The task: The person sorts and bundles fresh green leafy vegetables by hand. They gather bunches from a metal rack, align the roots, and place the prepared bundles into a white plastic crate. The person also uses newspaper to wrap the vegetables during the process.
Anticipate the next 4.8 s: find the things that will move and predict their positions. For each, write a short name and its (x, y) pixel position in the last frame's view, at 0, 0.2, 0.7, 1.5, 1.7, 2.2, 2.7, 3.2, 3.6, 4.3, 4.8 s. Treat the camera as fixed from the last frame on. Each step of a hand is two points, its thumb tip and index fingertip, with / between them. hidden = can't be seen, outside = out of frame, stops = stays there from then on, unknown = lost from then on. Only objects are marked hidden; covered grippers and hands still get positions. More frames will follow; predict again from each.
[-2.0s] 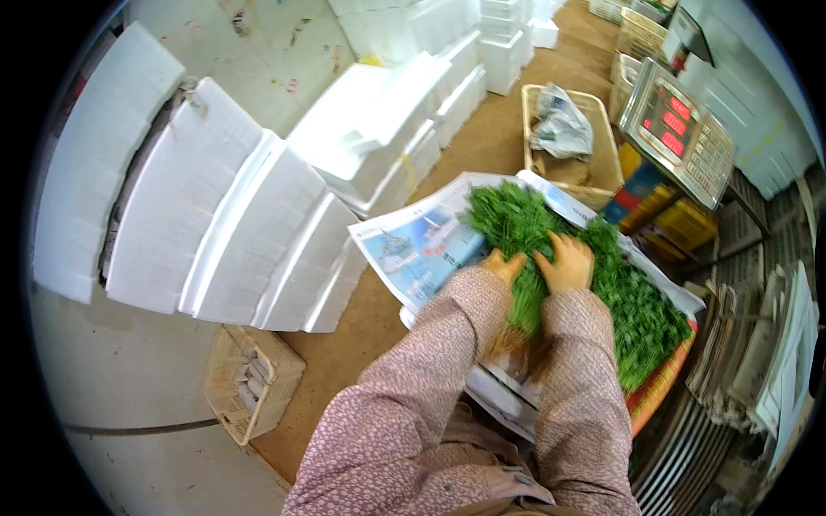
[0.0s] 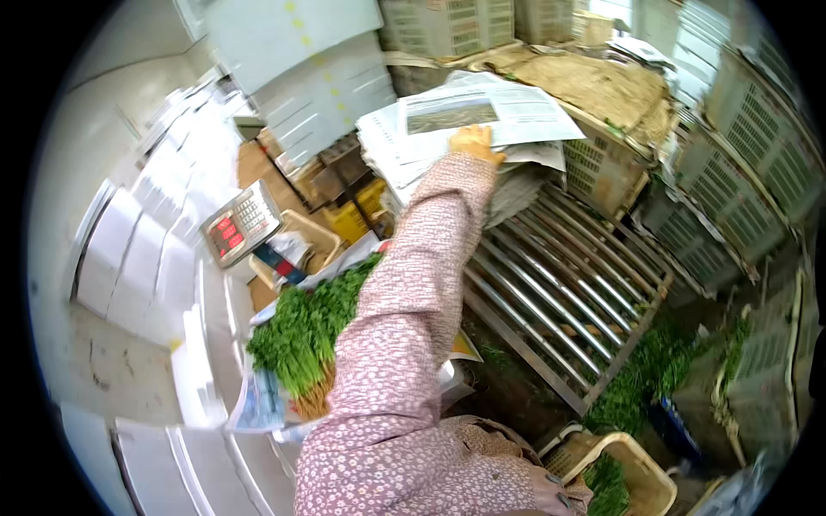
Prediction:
newspaper sheet: (484, 116) (501, 121) (560, 103) (558, 367) (567, 346) (586, 366) (528, 342) (556, 336) (559, 344) (432, 327) (336, 328)
left hand: (512, 155)/(492, 128) (519, 153)/(504, 131) (520, 148)/(513, 119) (527, 341)/(532, 332) (533, 324)/(537, 321) (557, 373)/(553, 318) (486, 361)/(489, 348) (488, 333)/(479, 330) (472, 323)/(461, 325) (325, 339)/(330, 336) (239, 372)/(235, 365)
right hand: (611, 457)/(617, 456) (574, 491)/(578, 492) (607, 479)/(614, 481) (653, 377)/(646, 367) (627, 400)/(621, 395) (605, 362)/(611, 353) (589, 330)/(566, 333) (655, 396)/(643, 383) (680, 368)/(649, 364) (560, 366)/(571, 355) (418, 336)/(422, 337)

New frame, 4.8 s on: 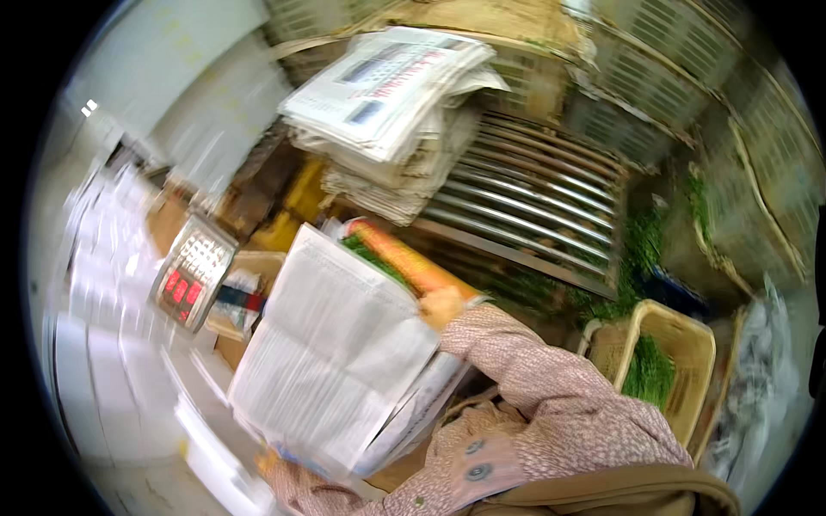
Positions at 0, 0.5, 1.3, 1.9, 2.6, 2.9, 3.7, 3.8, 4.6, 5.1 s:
newspaper sheet: (336, 351) (350, 339) hidden hidden hidden hidden hidden hidden hidden hidden
large bunch of cilantro: (649, 368) (649, 368) (628, 362) (628, 367) (642, 372) (677, 353) (644, 372) (653, 374) (635, 382) (637, 373)
left hand: (268, 458)/(258, 453) (324, 335)/(311, 319) (591, 249)/(594, 231) (585, 250)/(585, 230) (584, 249)/(587, 231) (584, 249)/(588, 231) (604, 251)/(611, 234) (626, 277)/(632, 260) (624, 401)/(606, 399) (618, 381)/(614, 388)
right hand: (419, 312)/(423, 310) (516, 316)/(512, 307) (653, 362)/(653, 358) (644, 360)/(646, 346) (627, 342)/(625, 335) (689, 347)/(689, 347) (660, 372)/(668, 369) (662, 381)/(674, 379) (632, 416)/(640, 419) (623, 391)/(628, 391)

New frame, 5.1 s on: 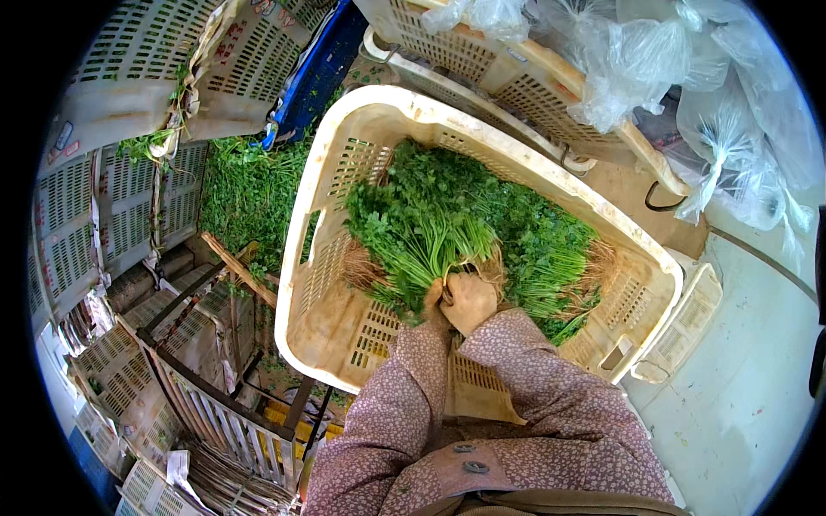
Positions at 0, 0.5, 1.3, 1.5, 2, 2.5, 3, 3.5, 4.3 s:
large bunch of cilantro: (432, 232) (441, 236) (431, 236) (428, 236) (367, 344) (198, 467) (225, 445) (227, 425) (230, 440)
left hand: (433, 284)/(445, 283) (449, 279)/(455, 271) (440, 280)/(438, 273) (444, 286)/(437, 277) (440, 387)/(383, 347) (242, 490)/(229, 470) (280, 491)/(275, 480) (237, 441)/(218, 444) (242, 446)/(233, 443)
right hand: (448, 296)/(453, 286) (501, 240)/(510, 228) (462, 256)/(482, 244) (458, 263)/(458, 257) (465, 366)/(435, 335) (227, 467)/(222, 428) (206, 373)/(211, 339) (244, 420)/(231, 381) (219, 442)/(219, 446)

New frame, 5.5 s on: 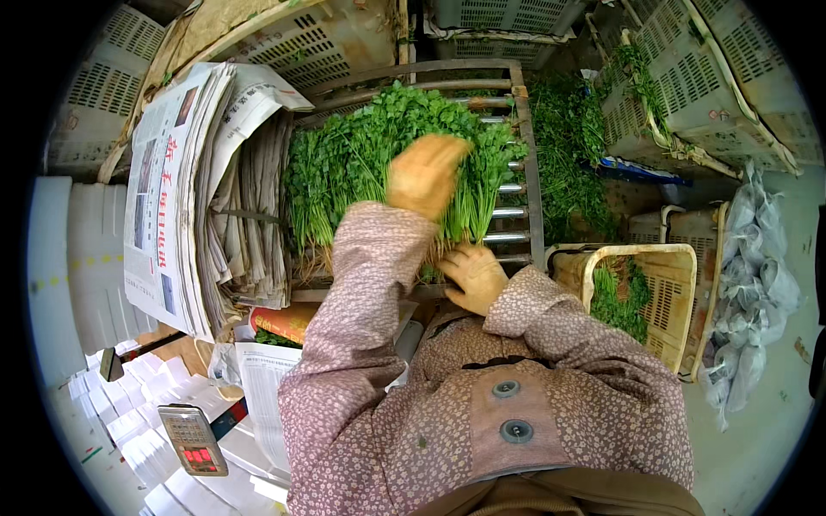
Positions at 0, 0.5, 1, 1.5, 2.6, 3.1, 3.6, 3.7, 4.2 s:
loose cilantro sprig: hidden hidden (466, 178) (534, 51) hidden hidden hidden hidden hidden
left hand: (447, 167)/(461, 145) (433, 184)/(446, 157) (436, 184)/(446, 156) (486, 182)/(489, 191) (458, 207)/(461, 194) (456, 216)/(455, 176) (411, 221)/(419, 186) (405, 221)/(410, 185) (378, 223)/(370, 184)
right hand: (452, 278)/(445, 261) (468, 192)/(475, 161) (462, 224)/(456, 201) (606, 57)/(583, 50) (524, 191)/(532, 164) (503, 191)/(504, 157) (460, 220)/(449, 178) (474, 213)/(462, 176) (459, 218)/(448, 189)

